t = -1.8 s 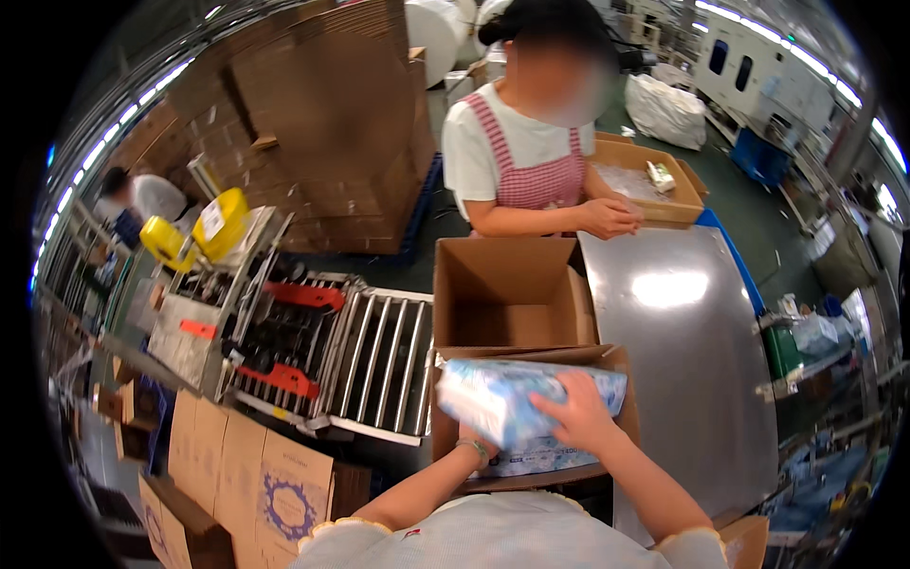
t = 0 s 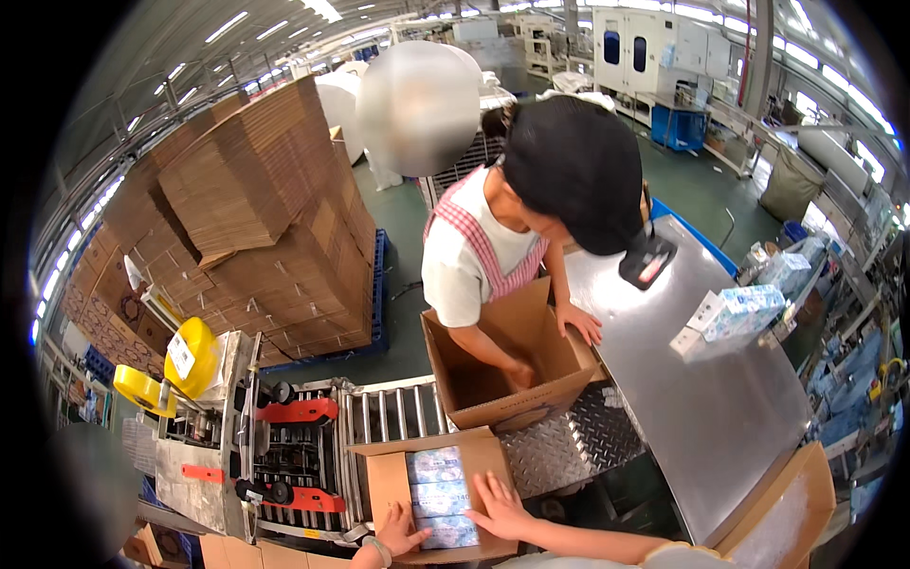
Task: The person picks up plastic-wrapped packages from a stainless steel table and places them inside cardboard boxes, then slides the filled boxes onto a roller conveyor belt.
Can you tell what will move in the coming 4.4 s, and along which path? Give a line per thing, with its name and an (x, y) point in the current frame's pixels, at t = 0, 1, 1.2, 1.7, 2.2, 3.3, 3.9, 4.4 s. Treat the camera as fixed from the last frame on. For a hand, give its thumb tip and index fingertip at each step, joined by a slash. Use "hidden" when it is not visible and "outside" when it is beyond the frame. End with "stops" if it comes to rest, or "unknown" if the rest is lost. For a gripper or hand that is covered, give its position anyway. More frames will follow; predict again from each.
printed cardboard box: (438, 495) (440, 506) (436, 499) (408, 468) (351, 442) (300, 418) hidden hidden
printed cardboard box: (291, 559) (291, 559) (291, 559) (291, 559) (291, 559) outside outside outside
left hand: (426, 534)/(401, 504) (443, 523)/(420, 507) (445, 512)/(417, 491) (410, 480)/(384, 455) (344, 445)/(317, 432) (400, 568)/(388, 555) outside unknown
right hand: (474, 512)/(483, 475) (485, 511)/(506, 500) (481, 503)/(500, 502) (449, 483)/(468, 476) (378, 431)/(400, 418) (501, 488)/(497, 473) (491, 507)/(488, 500) (522, 553)/(481, 521)

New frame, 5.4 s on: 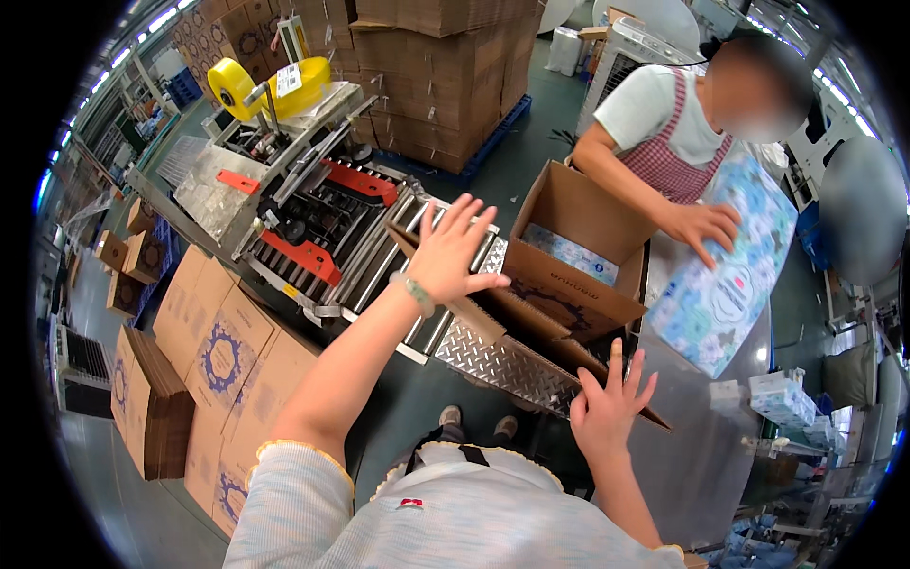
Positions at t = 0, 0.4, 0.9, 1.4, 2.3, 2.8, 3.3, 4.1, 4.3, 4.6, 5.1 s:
printed cardboard box: (533, 327) (526, 361) (574, 378) (559, 381) (543, 341) (582, 349) (565, 354) (584, 369) stops
blue floral tissue pack: hidden hidden hidden hidden hidden (813, 390) (813, 390) (810, 390) (811, 382) (791, 390) (789, 378)
blue floral tissue pack: hidden hidden hidden hidden hidden hidden (855, 395) (855, 395) (855, 395) (855, 395) (804, 398)
left hand: (503, 274)/(487, 207) (456, 319)/(422, 267) (553, 416)/(565, 358) (575, 448)/(562, 419) (445, 314)/(447, 326) (497, 347)/(493, 322) (432, 326)/(418, 290) (611, 399)/(613, 386) (659, 384)/(672, 377) (689, 384)/(717, 371) (695, 364)/(729, 331)
right hand: (588, 391)/(591, 370) (623, 378)/(632, 395) (597, 411)/(603, 397) (613, 397)/(611, 356) (511, 390)/(509, 376) (619, 376)/(639, 354) (632, 412)/(644, 399) (751, 387)/(769, 364) (717, 381)/(733, 351) (754, 368)/(769, 365) (730, 402)/(735, 404)

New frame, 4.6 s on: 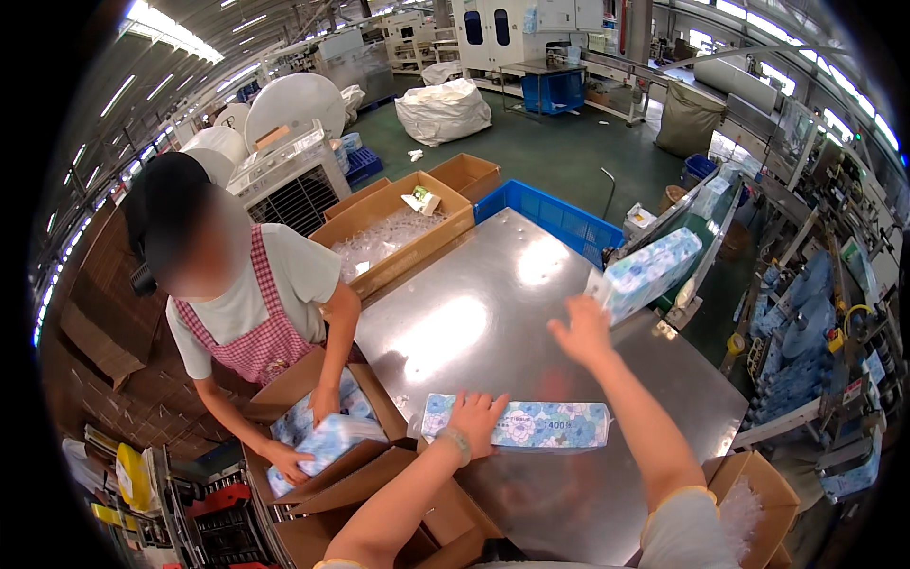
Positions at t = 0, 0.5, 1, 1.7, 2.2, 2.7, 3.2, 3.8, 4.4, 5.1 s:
blue floral tissue pack: (515, 424) (442, 474) (376, 565) (410, 561) hidden hidden hidden hidden hidden hidden
blue floral tissue pack: (647, 275) (591, 347) (510, 489) (415, 528) (431, 525) stops
blue floral tissue pack: hidden hidden hidden (518, 379) (518, 379) (518, 379) (518, 379) (518, 379) (518, 379) (566, 365)
small clear plastic hook: hidden hidden hidden hidden hidden hidden hidden (494, 567) (421, 539) hidden
left hand: (495, 438)/(504, 398) (397, 503)/(377, 459) outside/(385, 546) outside outside/(458, 563) (454, 558)/(457, 550) outside/(431, 551) outside (417, 548)/(415, 543) (452, 554)/(458, 549)
right hand: (550, 330)/(566, 300) (566, 381)/(578, 371) (537, 466)/(530, 413) (417, 539)/(379, 531) (674, 466)/(690, 452) (698, 519)/(703, 516) (697, 566)/(698, 567) outside (440, 551)/(427, 532) (591, 371)/(568, 335)

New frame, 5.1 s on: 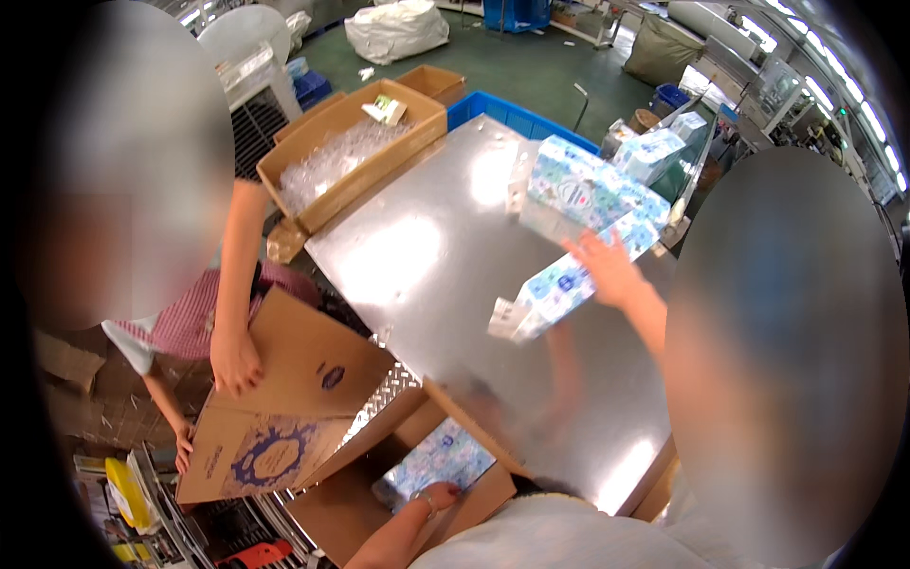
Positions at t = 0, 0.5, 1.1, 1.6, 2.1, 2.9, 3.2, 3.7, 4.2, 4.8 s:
blue floral tissue pack: (580, 276) (552, 315) (479, 511) (403, 551) (408, 528) hidden hidden hidden hidden hidden
blue floral tissue pack: (594, 189) (585, 196) (672, 389) (344, 503) (393, 459) hidden hidden hidden hidden hidden
blue floral tissue pack: (648, 155) (648, 155) (648, 155) (648, 155) (648, 155) (648, 155) (485, 289) (407, 395) (421, 468) (432, 514)
blue floral tissue pack: hidden hidden (606, 244) (606, 244) (606, 244) (628, 236) (635, 335) (631, 428) outside (367, 496)
left hand: (456, 495)/(459, 488) (492, 375)/(510, 317) (478, 432)/(488, 385) (443, 522)/(422, 489) (449, 503)/(439, 485) (485, 438)/(484, 431) (482, 309)/(503, 265) (418, 493)/(389, 451) (430, 507)/(409, 479) (384, 498)/(348, 481)
right hand: (589, 282)/(564, 244) (604, 229)/(625, 182) (615, 382)/(629, 335) (451, 519)/(426, 508) (393, 466)/(364, 469) (596, 237)/(605, 237) (604, 369)/(611, 363) (597, 407)/(608, 358) (438, 549)/outside (413, 464)/(395, 423)

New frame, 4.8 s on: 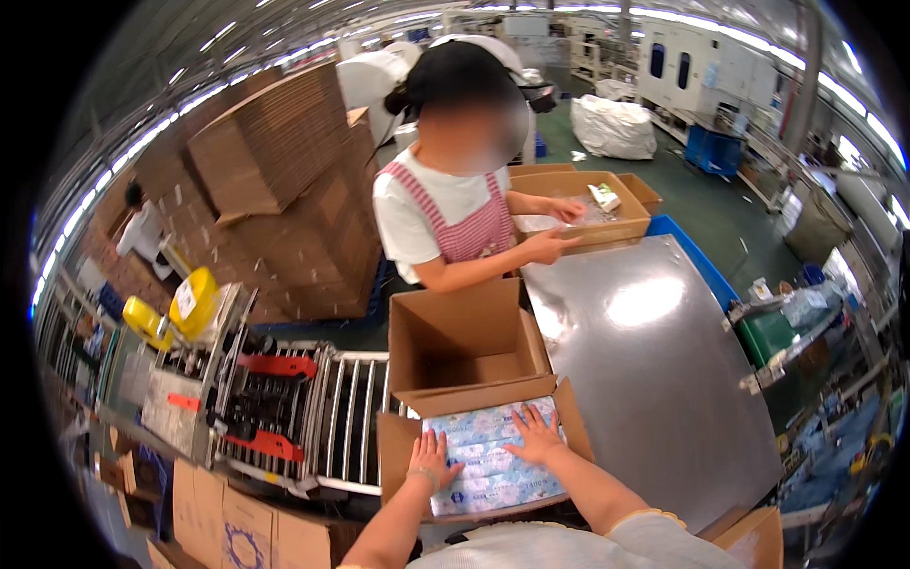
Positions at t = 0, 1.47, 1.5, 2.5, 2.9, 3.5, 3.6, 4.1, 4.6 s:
printed cardboard box: (486, 455) (337, 437) (338, 439) (296, 397) (276, 391) (192, 441) (192, 441) hidden hidden
printed cardboard box: (239, 533) (239, 533) (239, 533) (239, 533) (239, 533) (239, 533) (229, 534) (224, 531) outside
blue floral tissue pack: (491, 425) (319, 421) (319, 419) hidden hidden hidden hidden hidden hidden
left hand: (459, 460)/(441, 429) (358, 425)/(338, 384) (356, 416)/(336, 381) (318, 403)/(303, 383) (295, 424)/(281, 409) (301, 533)/(295, 536) (285, 538)/(289, 543) (258, 547)/(262, 547) outside
right hand: (507, 446)/(516, 410) (407, 460)/(442, 435) (408, 462)/(440, 442) (358, 396)/(375, 396) (313, 375)/(330, 367) (203, 485)/(205, 486) (192, 481)/(195, 487) (193, 482)/(198, 486) (206, 511)/(209, 509)

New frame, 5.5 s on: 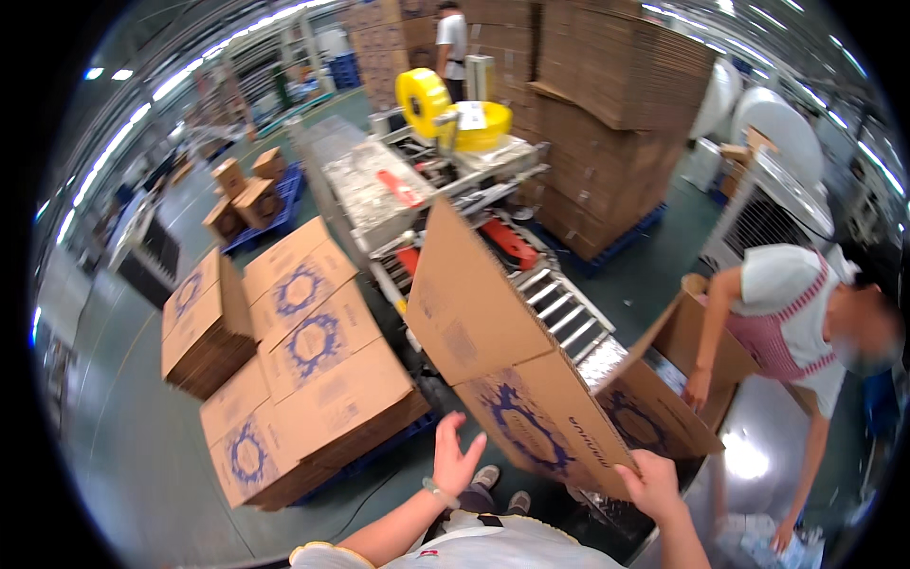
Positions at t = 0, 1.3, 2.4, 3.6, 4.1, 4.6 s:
printed cardboard box: (505, 363) (638, 495) (560, 427) (605, 462) stops
left hand: (484, 440)/(463, 419) (595, 520)/(631, 473) (499, 337)/(507, 353) (548, 406)/(542, 384) (726, 493)/(748, 489) (739, 522)/(761, 524)
right hand: (615, 471)/(624, 465) (651, 538)/(680, 508) (626, 487)/(624, 488) (709, 524)/(726, 513) (756, 517)/(781, 496) (776, 532)/(802, 525)

